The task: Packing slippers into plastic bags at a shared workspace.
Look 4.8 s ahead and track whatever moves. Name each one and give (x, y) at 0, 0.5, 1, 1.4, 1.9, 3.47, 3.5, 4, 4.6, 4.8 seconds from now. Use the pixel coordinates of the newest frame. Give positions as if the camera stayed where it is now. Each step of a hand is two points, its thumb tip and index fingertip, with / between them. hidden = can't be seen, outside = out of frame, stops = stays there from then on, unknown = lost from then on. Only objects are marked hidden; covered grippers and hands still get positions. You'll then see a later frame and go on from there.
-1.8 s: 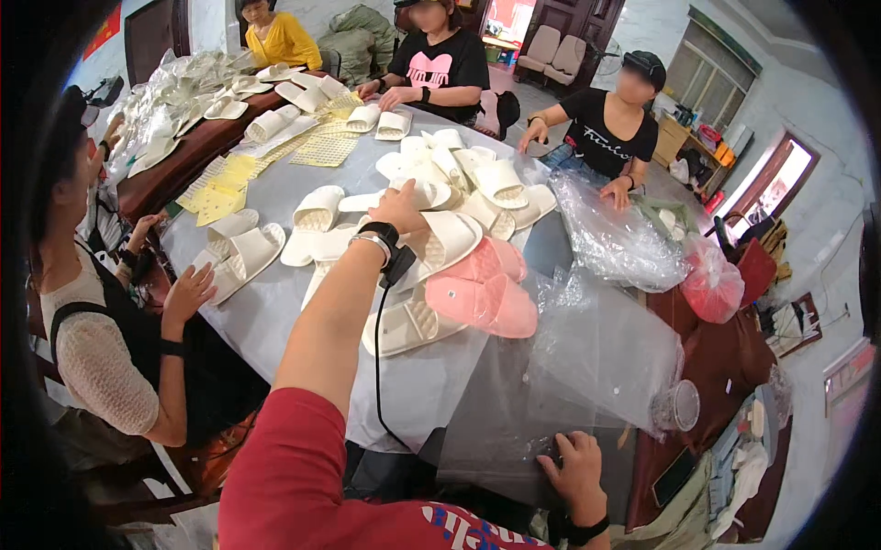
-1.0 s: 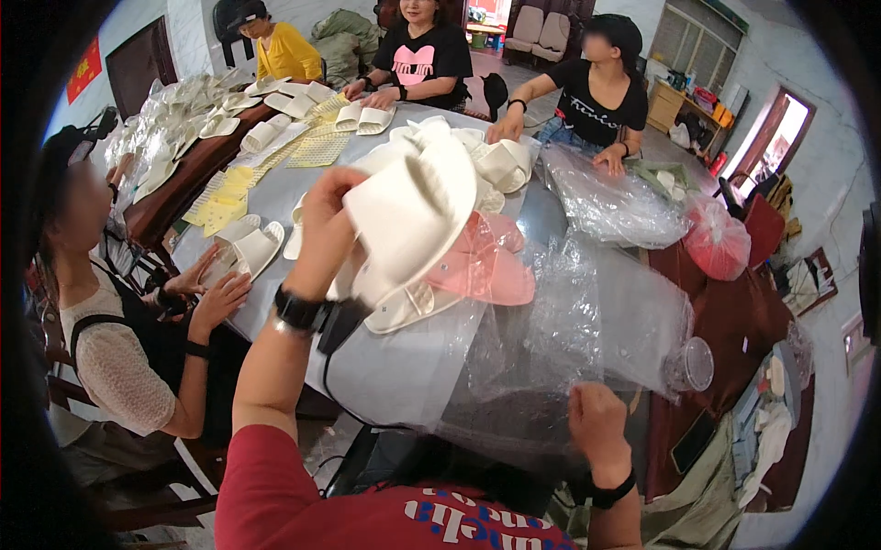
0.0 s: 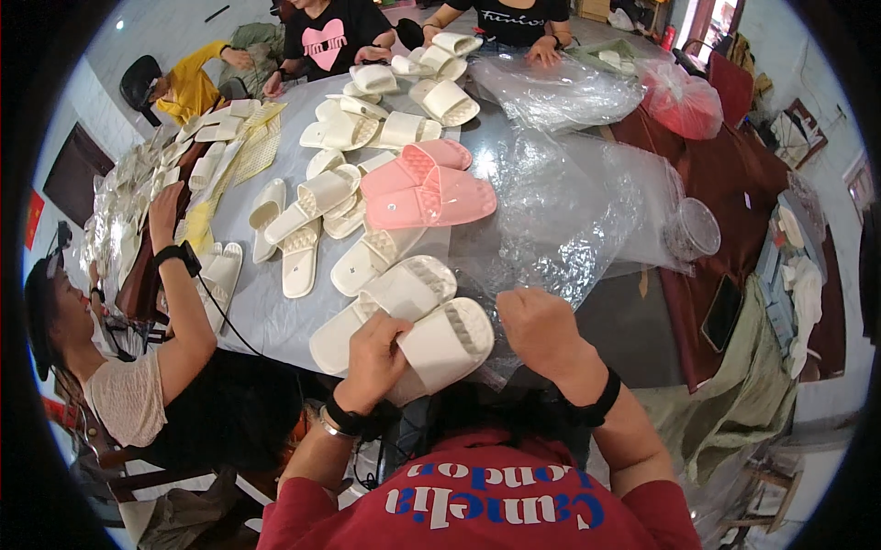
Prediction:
pair of white slippers: (406, 330) (497, 268) (553, 267) (539, 269) (539, 265) (546, 284) (550, 276) hidden (745, 437) hidden
clear plastic bag: (530, 261) (543, 281) (564, 296) (525, 299) (529, 294) (547, 300) (553, 295) hidden (750, 443) (724, 436)
left hand: (398, 339)/(406, 329) (487, 282)/(507, 258) (539, 278)/(545, 247) (433, 322)/(437, 309) (417, 292)/(407, 276) (517, 414)/(543, 381) (515, 419)/(542, 384) (482, 356)/(493, 344) (483, 346)/(485, 342) (484, 342)/(484, 337)
right hand: (513, 313)/(515, 311) (469, 367)/(473, 364) (479, 368)/(490, 358) (511, 302)/(509, 286) (537, 336)/(529, 294) (557, 330)/(556, 299) (567, 322)/(565, 293) unknown

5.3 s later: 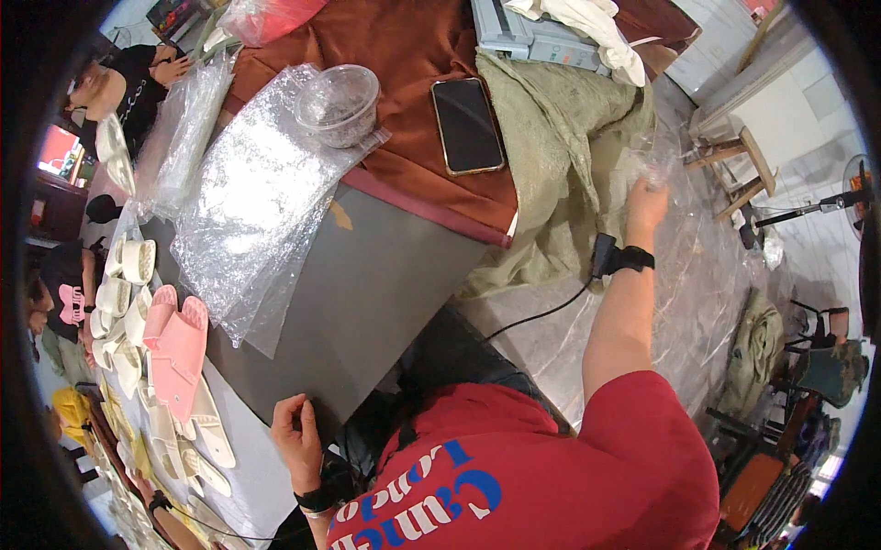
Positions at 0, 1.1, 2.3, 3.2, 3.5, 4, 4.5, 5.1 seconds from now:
clear plastic bag: hidden hidden (239, 242) (235, 214) (231, 211) (95, 275) (196, 396) (221, 429)
green woven sack: (564, 165) (565, 172) (553, 225) (545, 198) stops
left hand: (305, 404)/(303, 399) (306, 407)/(304, 402) (318, 408)/(314, 402) (323, 404)/(315, 386) (314, 400)/(307, 383) (316, 406)/(308, 382) (229, 438)/(238, 421) (218, 483)/(220, 460)
right hand: (642, 178)/(656, 181) (574, 285)/(575, 279) (644, 237)/(642, 215) (260, 242)/(268, 228) (258, 223)/(271, 213) (145, 236)/(137, 226) (272, 387)/(241, 378) (284, 371)/(264, 364)

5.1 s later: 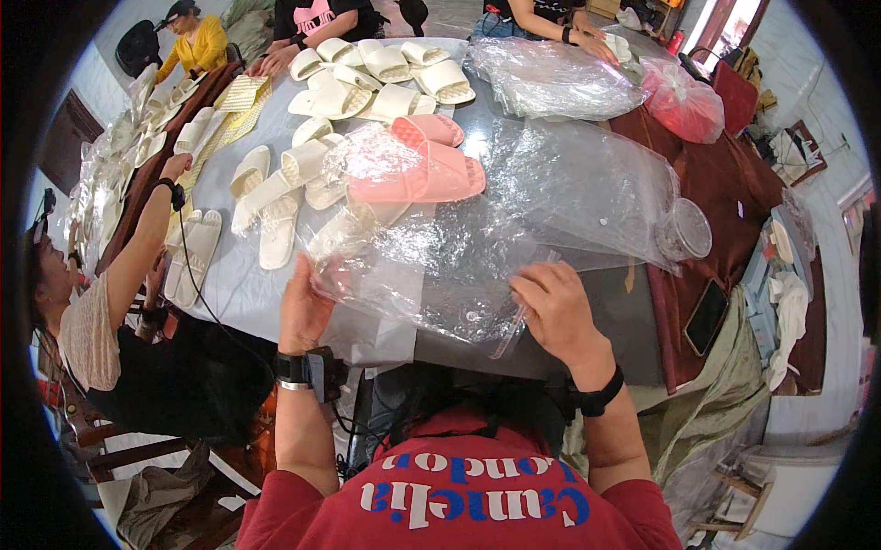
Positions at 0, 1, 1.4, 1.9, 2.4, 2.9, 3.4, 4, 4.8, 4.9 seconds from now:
pair of pink slippers: (416, 162) (416, 162) (416, 162) (416, 162) (425, 163) (381, 138) (432, 252) (517, 223) (520, 245) (520, 245)
clear plastic bag: (420, 254) (605, 233) (486, 238) (517, 252) (601, 241) (572, 214) (525, 217) (529, 246) (503, 272) (496, 281)
left hand: (296, 255)/(324, 249) (480, 312)/(550, 252) (404, 246)/(431, 240) (436, 276)/(453, 249) (426, 157)/(424, 155) (352, 144)/(352, 127) (410, 261)/(416, 250) (497, 226)/(492, 216) (321, 241)/(318, 230) (377, 252)/(372, 229)
right hand: (520, 299)/(519, 279) (518, 333)/(511, 307) (484, 354)/(497, 336) (613, 269)/(616, 266) (675, 285)/(678, 284) (575, 254)/(580, 258) (509, 292)/(511, 288) (429, 390)/(433, 382) (446, 353)/(437, 298) (441, 387)/(419, 327)

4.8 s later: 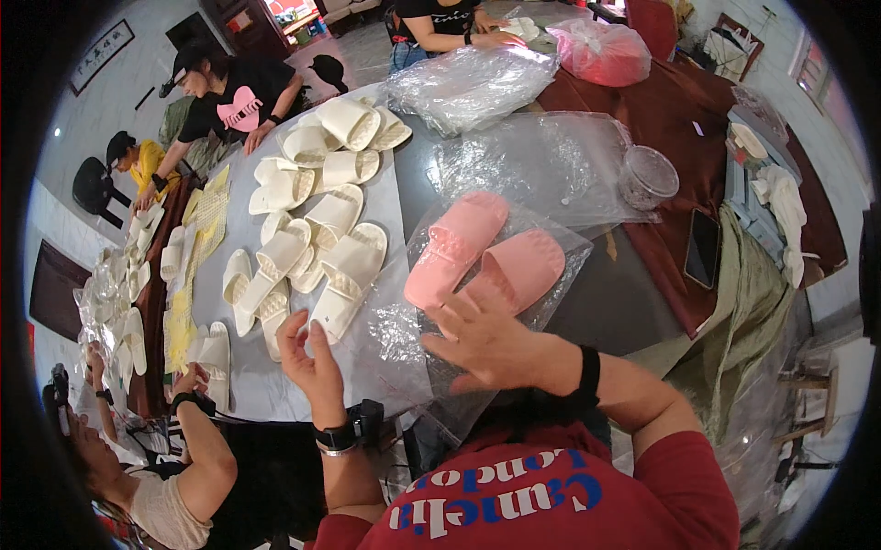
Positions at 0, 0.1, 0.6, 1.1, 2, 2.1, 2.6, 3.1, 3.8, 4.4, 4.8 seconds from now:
pair of pink slippers: (482, 261) (482, 261) (498, 270) (654, 247) (725, 368) (720, 368) (766, 336) (735, 337) hidden hidden hidden
clear plastic bag: (475, 296) (475, 304) (480, 290) (736, 231) (754, 347) (751, 346) (789, 327) (735, 335) hidden hidden hidden
green woven sack: (730, 316) (730, 316) (730, 316) (730, 316) (730, 316) (730, 316) (730, 316) (730, 316) (716, 347) (720, 338) (732, 320)
left hand: (312, 324)/(306, 316) (361, 318)/(348, 300) (403, 338)/(396, 316) (367, 295)/(370, 291) (372, 294)/(373, 290) (376, 297)/(377, 293) (389, 298)/(388, 293) (385, 304)/(386, 299) (389, 312)/(385, 307) (473, 246)/(472, 235) (480, 197)/(475, 196)
right hand: (456, 383)/(428, 339) (465, 415)/(424, 369) (470, 379)/(466, 371) (863, 220)/(855, 211) (804, 340)/(804, 339) (805, 333)/(805, 331) (817, 365)/(815, 357) (712, 343)/(719, 339) (785, 379)/(794, 366) (750, 354)/(758, 342) (649, 240)/(648, 209)

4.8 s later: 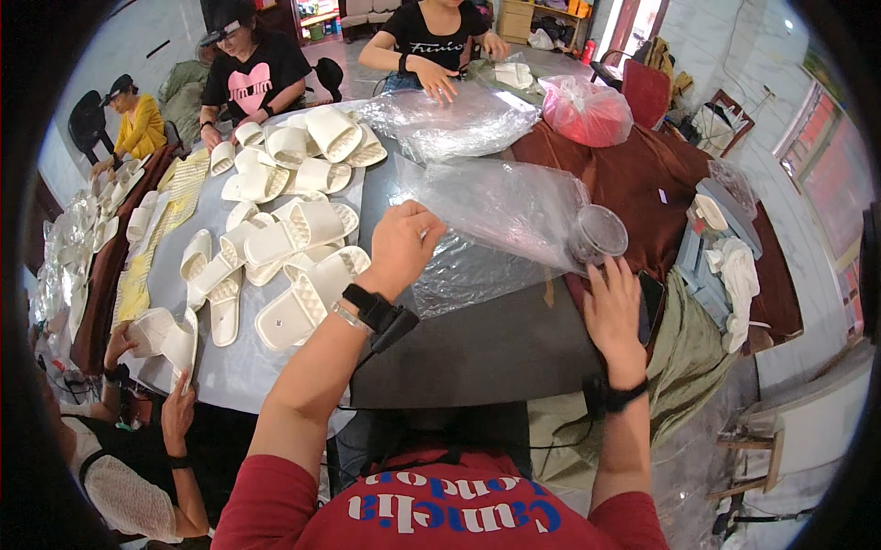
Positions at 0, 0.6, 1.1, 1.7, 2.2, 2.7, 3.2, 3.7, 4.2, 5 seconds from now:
clear plastic bag: (496, 213) (369, 319) (325, 325) (461, 199) (491, 290) (489, 297) (498, 320) (483, 322) (489, 293) (466, 301)
pair of white slippers: (306, 264) (306, 264) (306, 264) (306, 264) (306, 264) (306, 264) (306, 264) (306, 264) (330, 254) (337, 362)
left hand: (437, 228)/(432, 226) (271, 358)/(267, 354) (214, 353)/(220, 356) (245, 286)/(235, 272) (431, 373)/(424, 340) (428, 353)/(435, 335) (420, 343)/(425, 325) (322, 310)/(311, 287) (343, 262)/(323, 223) (344, 369)/(336, 355)
right hand: (592, 294)/(595, 266) (513, 319)/(507, 278) (468, 383)/(443, 348) (504, 339)/(509, 323) (424, 400)/(416, 369) (450, 379)/(439, 358) (531, 343)/(529, 325) (488, 333)/(475, 316) (495, 313)/(481, 297) (443, 325)/(427, 305)

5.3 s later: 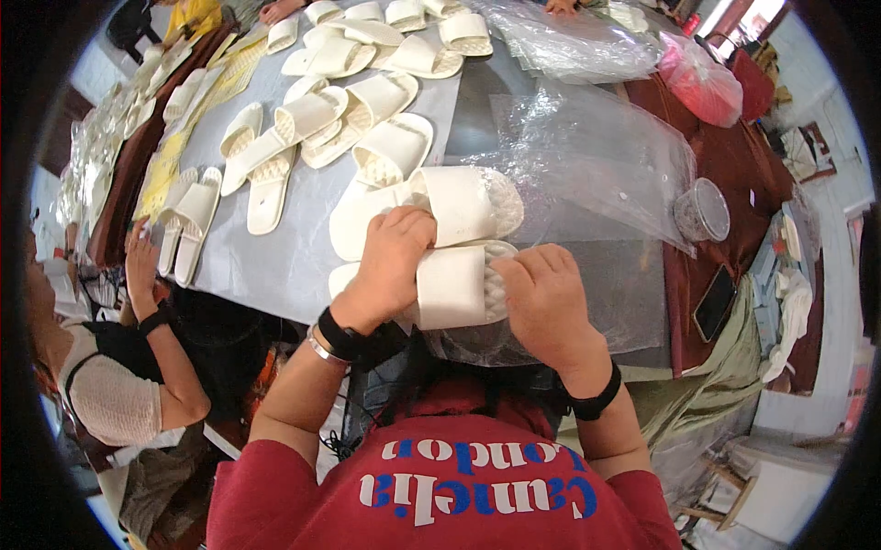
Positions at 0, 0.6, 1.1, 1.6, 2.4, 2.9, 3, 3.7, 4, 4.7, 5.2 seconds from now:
clear plastic bag: (564, 254) (538, 242) (534, 254) (518, 249) (520, 253) (528, 238) (531, 245) (527, 252) (530, 277) (547, 289) (816, 454)
pair of white slippers: (427, 247) (531, 226) (535, 226) (528, 225) (527, 228) (529, 227) (529, 227) (529, 227) (538, 256) (562, 263) (812, 429)
left hand: (437, 261)/(431, 243) (524, 244)/(527, 225) (520, 252)/(513, 217) (364, 251)/(358, 236) (469, 306)/(450, 239) (457, 288)/(444, 248) (453, 261)/(433, 218) (431, 252)/(415, 238) (477, 350)/(483, 336) (455, 362)/(469, 341) (480, 313)/(487, 309)
right hand: (511, 282)/(504, 265) (449, 349)/(438, 334) (508, 315)/(505, 292) (529, 249)/(524, 214) (531, 251)/(531, 219) (482, 366)/(461, 299) (479, 379)/(458, 314) (495, 354)/(490, 336) (499, 339)/(497, 325) (534, 292)/(540, 284) unknown

